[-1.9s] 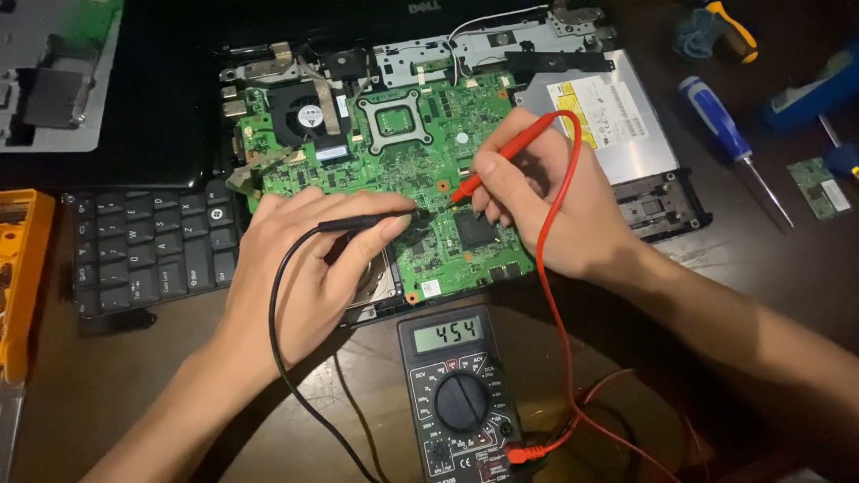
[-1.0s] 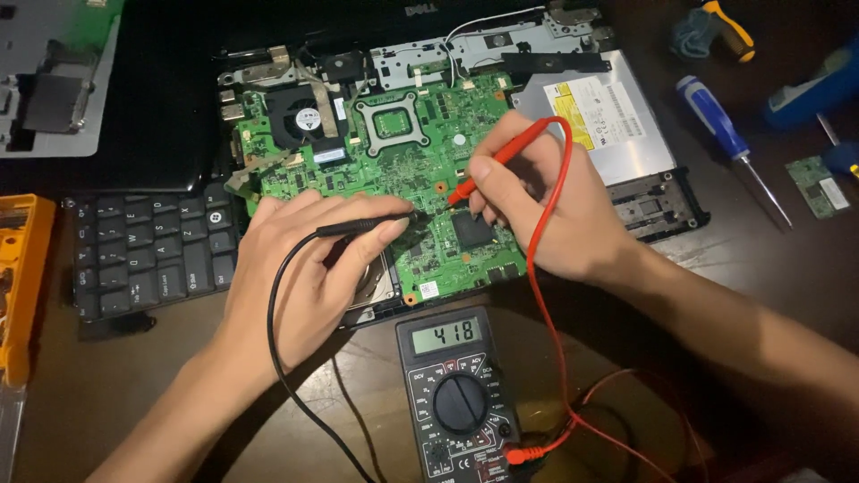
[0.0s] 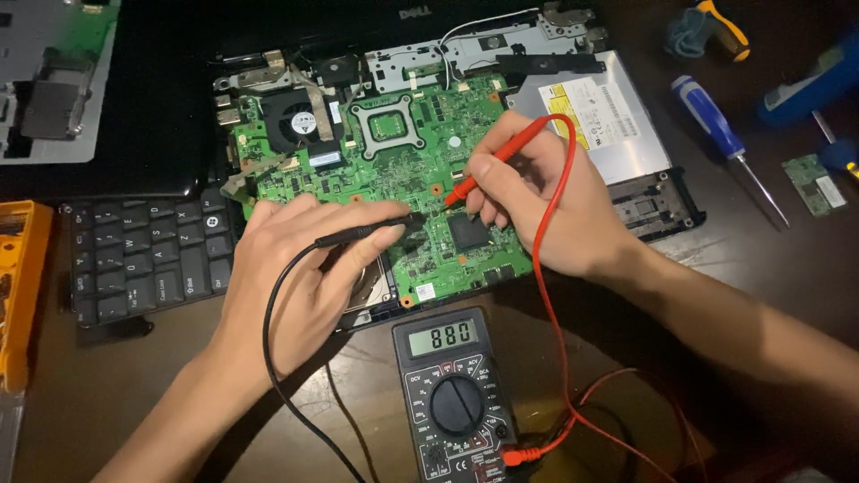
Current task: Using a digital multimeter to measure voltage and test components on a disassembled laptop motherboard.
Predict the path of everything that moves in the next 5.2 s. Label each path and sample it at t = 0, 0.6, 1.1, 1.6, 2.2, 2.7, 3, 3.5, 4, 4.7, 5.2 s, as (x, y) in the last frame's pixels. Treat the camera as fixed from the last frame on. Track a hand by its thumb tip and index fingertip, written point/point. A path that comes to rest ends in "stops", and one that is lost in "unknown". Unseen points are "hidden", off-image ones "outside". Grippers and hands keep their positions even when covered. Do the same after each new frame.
red multimeter probe: (499, 158) (497, 160) (494, 161) (496, 154) (490, 158) (566, 100) (557, 117) (558, 132) (555, 145) (555, 154) (556, 154)
black multimeter probe: (361, 232) (361, 230) (359, 229) (356, 214) (357, 217) (355, 220) (351, 198) (420, 180) (413, 179) stops
left hand: (393, 237)/(407, 217) (392, 235)/(407, 216) (394, 236)/(406, 217) (393, 219)/(409, 211) (392, 221)/(410, 211) (390, 223)/(406, 209) (387, 191)/(411, 190) (452, 184)/(461, 177) (445, 183)/(458, 178) (448, 183)/(467, 176) (452, 178)/(462, 188)
right hand: (471, 163)/(473, 177) (470, 166)/(471, 178) (467, 169)/(469, 179) (472, 150)/(471, 173) (466, 161)/(464, 174) (548, 93)/(550, 109) (530, 117)/(530, 134) (527, 138)/(519, 153) (527, 149)/(519, 158) (522, 162)/(510, 165) (524, 164)/(513, 167)

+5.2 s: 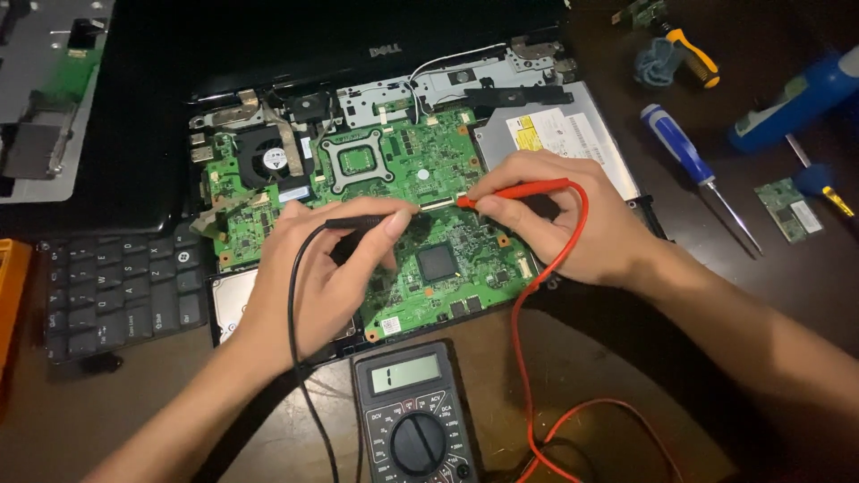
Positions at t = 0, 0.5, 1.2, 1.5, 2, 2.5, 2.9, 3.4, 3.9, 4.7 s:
red multimeter probe: (513, 192) (514, 188) (512, 189) (512, 190) (552, 132) (550, 150) (545, 161) (544, 158) (545, 161) (530, 154)
black multimeter probe: (368, 220) (357, 210) (370, 217) (371, 219) (369, 216) (420, 231) (416, 226) (426, 231) (426, 231) (411, 223)
left hand: (403, 220)/(421, 225) (392, 206)/(413, 203) (400, 217)/(420, 222) (401, 218)/(421, 223) (397, 213)/(422, 214) (456, 233)/(468, 231) (447, 224)/(465, 226) (459, 232)/(473, 239) (454, 232)/(470, 231) (443, 220)/(459, 222)
right hand: (481, 201)/(472, 204) (481, 196)/(471, 201) (482, 198)/(471, 204) (483, 196)/(472, 204) (527, 135)/(521, 140) (518, 150)/(530, 172) (511, 170)/(517, 187) (511, 170)/(519, 183) (512, 176)/(516, 187) (500, 162)/(507, 177)

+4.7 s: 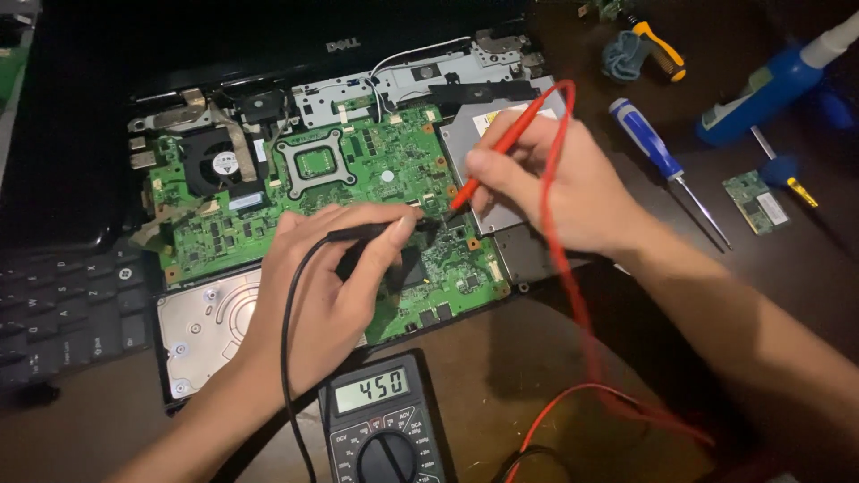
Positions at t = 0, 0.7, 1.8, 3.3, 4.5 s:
red multimeter probe: (495, 153) (479, 174) (484, 167) (509, 148) (506, 146)
black multimeter probe: (370, 229) (378, 234) (377, 234) (406, 217) (379, 203)
left hand: (403, 226)/(423, 227) (410, 235)/(423, 234) (408, 235)/(424, 234) (435, 219)/(444, 228) (413, 199)/(422, 227)
right hand: (464, 162)/(473, 177) (453, 180)/(463, 203) (453, 173)/(459, 199) (478, 149)/(486, 177) (475, 148)/(483, 172)

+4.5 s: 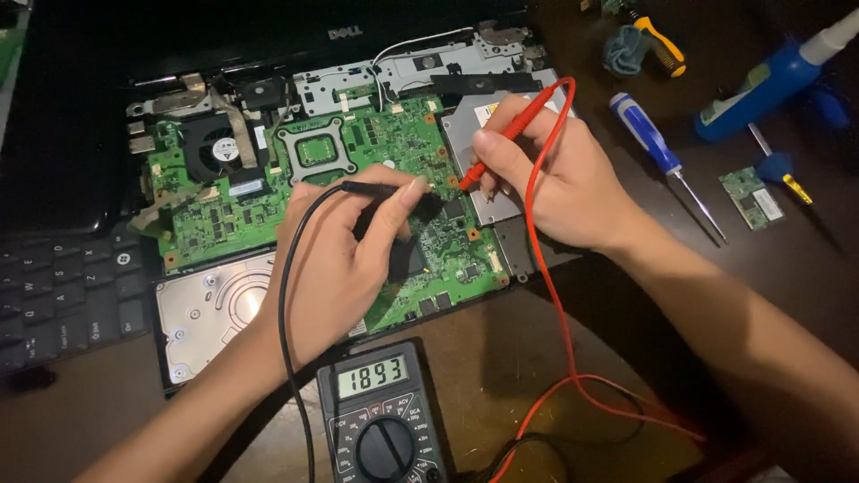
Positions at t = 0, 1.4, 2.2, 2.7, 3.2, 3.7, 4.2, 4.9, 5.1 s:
red multimeter probe: (507, 136) (502, 139) (500, 143) (502, 140) (505, 135) (505, 134) (505, 135) (495, 126) (485, 132)
black multimeter probe: (380, 190) (377, 189) (378, 192) (378, 192) (390, 199) (394, 202) (391, 200) (317, 144) (326, 150)
left hand: (414, 187)/(422, 216) (408, 180)/(427, 173) (409, 185)/(429, 181) (411, 183)/(430, 184) (416, 194)/(432, 182) (419, 199)/(432, 185) (417, 197)/(431, 183) (355, 135)/(371, 182) (360, 146)/(376, 160)
right hand: (476, 138)/(484, 162) (474, 139)/(476, 157) (468, 150)/(464, 161) (470, 144)/(469, 160) (474, 136)/(473, 154) (475, 133)/(472, 150) (476, 135)/(474, 156) (473, 126)/(472, 127) (464, 134)/(463, 136)

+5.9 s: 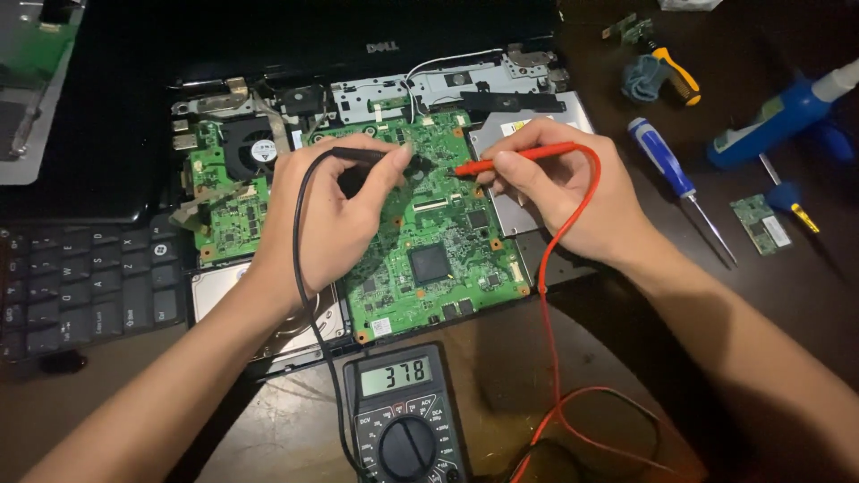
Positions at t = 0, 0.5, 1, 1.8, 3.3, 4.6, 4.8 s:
left hand: (406, 148)/(406, 189) (407, 151)/(407, 198) (417, 156)/(417, 190) stops

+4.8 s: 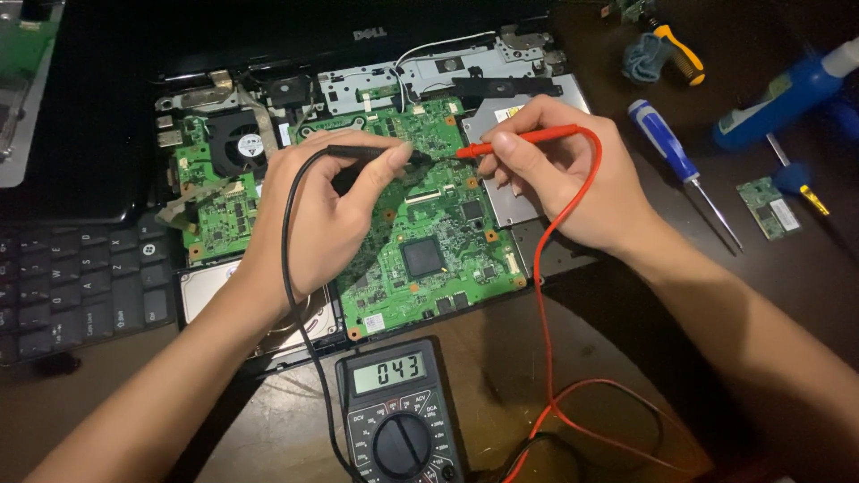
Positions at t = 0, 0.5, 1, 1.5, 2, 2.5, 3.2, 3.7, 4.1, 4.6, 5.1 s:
right hand: (495, 138)/(493, 150) (494, 139)/(492, 151) (493, 141)/(493, 154) (491, 138)/(482, 147) (491, 133)/(485, 147) (492, 134)/(487, 146) (491, 136)/(484, 145) (505, 124)/(503, 146) (501, 131)/(497, 147) (492, 139)/(487, 151) (494, 139)/(486, 155)

